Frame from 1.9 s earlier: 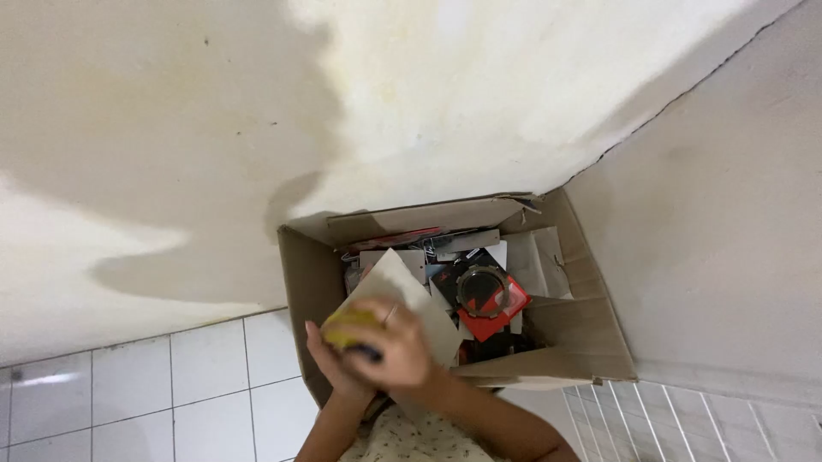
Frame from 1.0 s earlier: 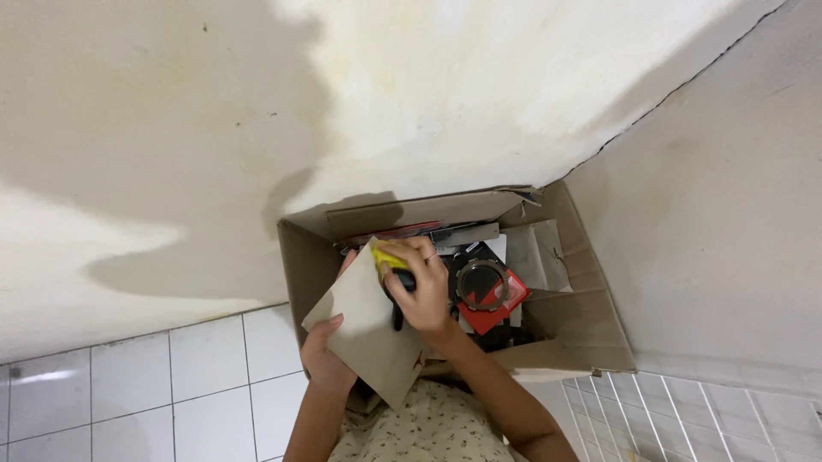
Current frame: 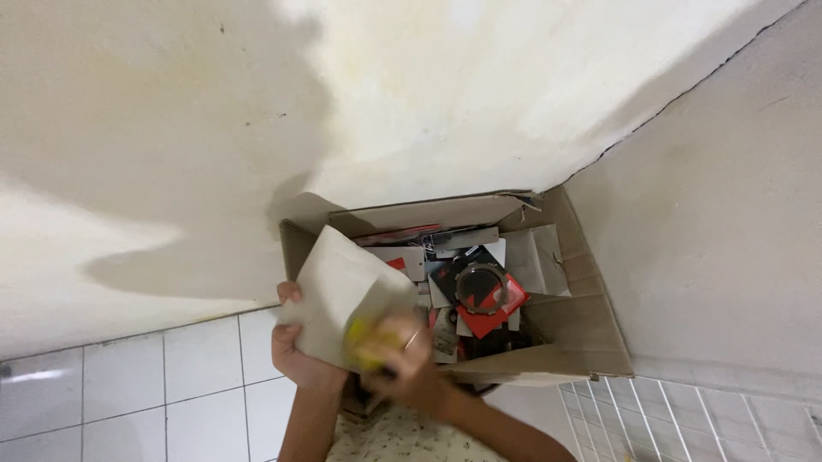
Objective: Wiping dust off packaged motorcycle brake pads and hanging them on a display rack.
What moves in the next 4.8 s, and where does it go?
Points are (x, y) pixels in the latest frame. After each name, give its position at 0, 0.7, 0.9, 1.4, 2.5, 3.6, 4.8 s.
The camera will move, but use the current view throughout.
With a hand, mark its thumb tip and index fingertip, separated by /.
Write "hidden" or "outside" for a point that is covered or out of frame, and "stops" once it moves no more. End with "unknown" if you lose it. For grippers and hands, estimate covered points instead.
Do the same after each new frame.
red and grey Yamaha brake pad package: (348, 300) (358, 296) (353, 300) (357, 310) (365, 320) (314, 299) (358, 297)
yellow cleaning cloth with black edge: (366, 344) (355, 344) (364, 368) (436, 292) (432, 284) (450, 312) (359, 320)
left hand: (295, 328)/(299, 299) (303, 317)/(305, 290) (289, 315)/(289, 285) (298, 312)/(300, 284) (318, 337)/(345, 266) (249, 318)/(241, 252) (302, 303)/(326, 267)
right hand: (362, 372)/(361, 348) (345, 364)/(339, 343) (353, 399)/(347, 376) (421, 304)/(424, 286) (433, 280)/(431, 270) (465, 304)/(470, 274) (344, 341)/(340, 292)

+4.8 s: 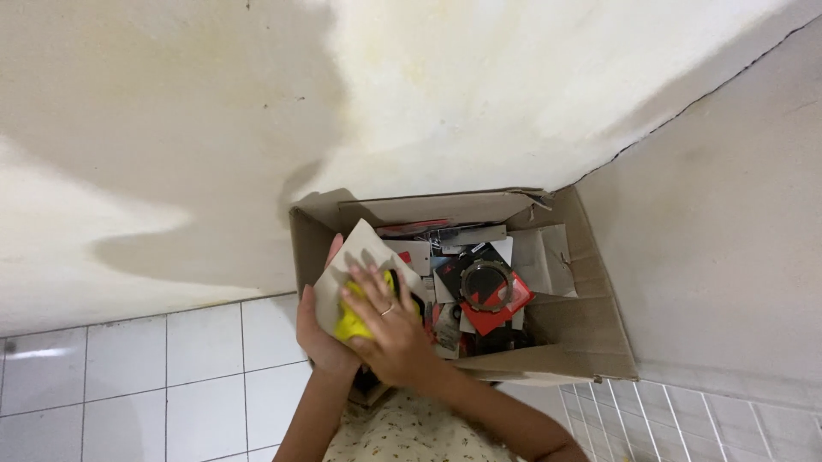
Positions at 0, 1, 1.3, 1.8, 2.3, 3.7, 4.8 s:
red and grey Yamaha brake pad package: (365, 285) (381, 277) (380, 313) (425, 329) (419, 338) (393, 289) (394, 307)
yellow cleaning cloth with black edge: (366, 308) (363, 325) (408, 281) (414, 265) (426, 276) (422, 263) (386, 255)
left hand: (309, 289)/(334, 254) (345, 319)/(359, 276) (342, 335)/(378, 277) (452, 425)/(487, 377) (446, 339)/(406, 300) (349, 284)/(392, 276) (370, 300)/(387, 290)
right hand: (350, 329)/(348, 280) (376, 323)/(366, 268) (423, 263)/(412, 216) (416, 279)/(399, 267) (433, 296)/(423, 270) (428, 258)/(425, 233) (383, 267)/(375, 251)

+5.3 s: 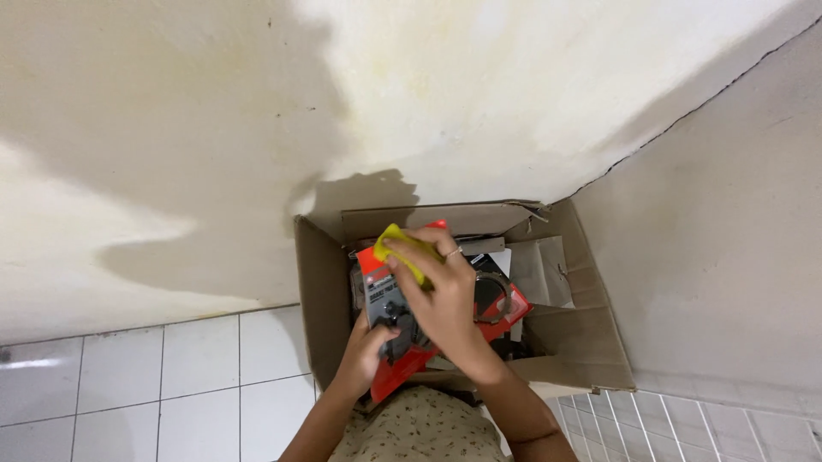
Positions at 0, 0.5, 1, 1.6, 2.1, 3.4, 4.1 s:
red and grey Yamaha brake pad package: (401, 312) (399, 315) (402, 314) (385, 316) (385, 311) (393, 320) (388, 309)
yellow cleaning cloth with black edge: (402, 250) (396, 254) (402, 254) (405, 302) (427, 307) (399, 274) (406, 251)
left hand: (389, 329)/(392, 299) (394, 332)/(397, 300) (386, 332)/(389, 298) (373, 305)/(344, 254) (366, 303)/(343, 271) (397, 318)/(368, 269) (376, 308)/(348, 268)
right hand: (393, 258)/(389, 238) (381, 271)/(373, 257) (393, 268)/(386, 252) (405, 313)/(395, 302) (408, 294)/(400, 281) (386, 261)/(388, 249) (395, 234)/(397, 224)

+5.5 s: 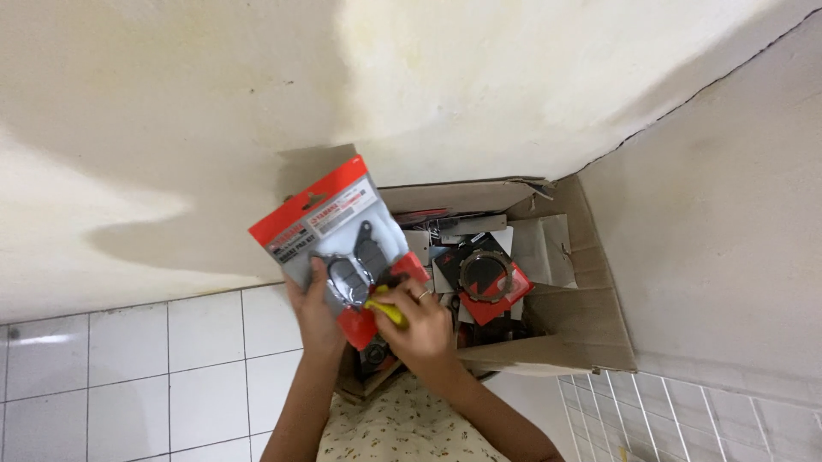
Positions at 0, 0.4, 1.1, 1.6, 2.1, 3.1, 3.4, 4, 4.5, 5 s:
red and grey Yamaha brake pad package: (344, 250) (342, 252) (360, 280) (351, 274) (359, 281) (377, 289) (364, 285) (365, 287) (351, 282) (328, 273)
yellow cleaning cloth with black edge: (385, 308) (370, 334) (387, 314) (381, 312) (414, 311) (371, 276) (380, 251) (392, 261) (403, 288) (398, 332)
left hand: (317, 263)/(307, 245) (314, 262)/(312, 247) (319, 282)/(337, 268) (300, 279)/(317, 259) (321, 292)/(352, 271) (315, 296)/(347, 272) (311, 301)/(343, 274) (330, 342)/(356, 278) (312, 301)/(334, 274) (254, 299)/(281, 256)
right hand: (378, 309)/(380, 295) (361, 339)/(367, 324) (370, 284)/(362, 268) (378, 326)/(371, 299) (401, 278)/(395, 259) (350, 257)/(343, 247) (363, 259)/(355, 247) (401, 233)/(384, 213) (398, 268)/(390, 247) (413, 289)/(413, 270)

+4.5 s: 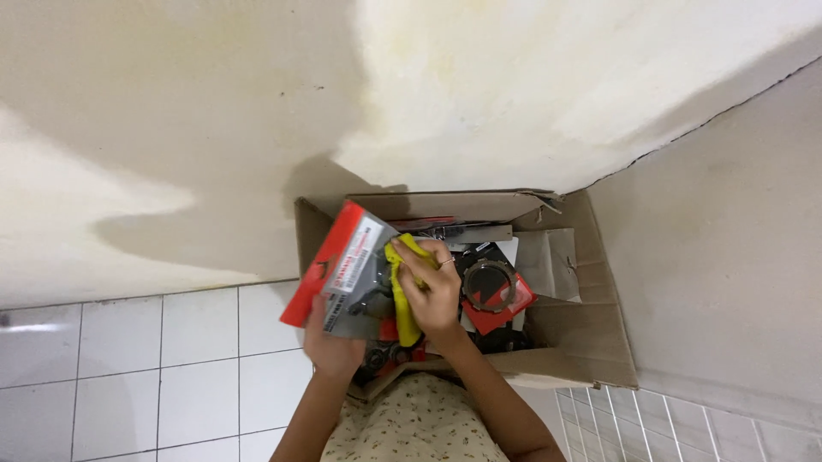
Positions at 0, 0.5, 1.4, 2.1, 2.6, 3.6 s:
red and grey Yamaha brake pad package: (353, 280) (333, 269) (347, 270) (327, 246) (328, 251) (337, 244)
yellow cleaning cloth with black edge: (406, 287) (399, 331) (411, 320) (409, 322) (447, 307) (402, 313)
left hand: (314, 297)/(336, 271) (258, 293)/(286, 251) (285, 293)/(312, 257) (355, 281)/(338, 257) (354, 285)/(334, 261) (343, 274)/(343, 263)
right hand: (402, 267)/(395, 246) (415, 288)/(416, 270) (400, 286)/(405, 267) (424, 298)/(445, 277) (450, 284)/(472, 277) (392, 319)/(385, 300)

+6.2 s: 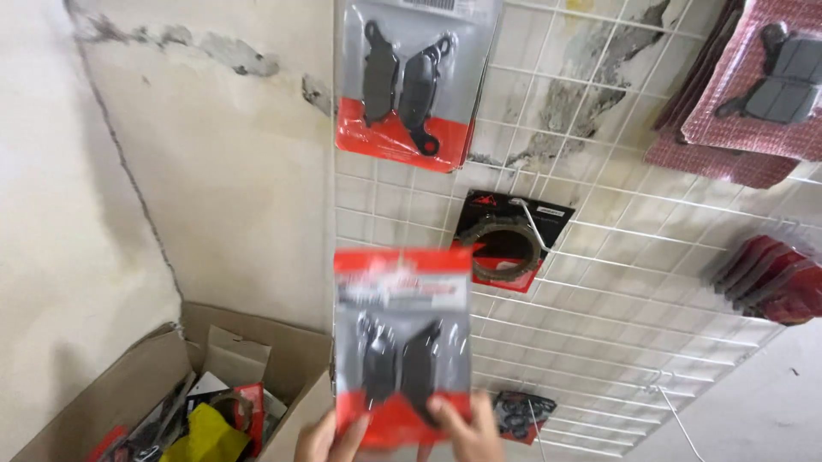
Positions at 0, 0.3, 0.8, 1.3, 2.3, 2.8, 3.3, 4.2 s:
red and grey Yamaha brake pad package: (402, 346) (404, 169) (389, 30) (398, 76) (463, 67) hidden hidden hidden
yellow cleaning cloth with black edge: (205, 436) (205, 436) (205, 436) (205, 436) (205, 436) (205, 436) (427, 276) (424, 341)
right hand: (435, 403)/(439, 405) (426, 253)/(421, 267) (412, 75)/(408, 120) (418, 111)/(412, 140) (439, 209)/(424, 219) (373, 219)/(364, 215) (410, 278)/(423, 279) (412, 319)/(425, 314)

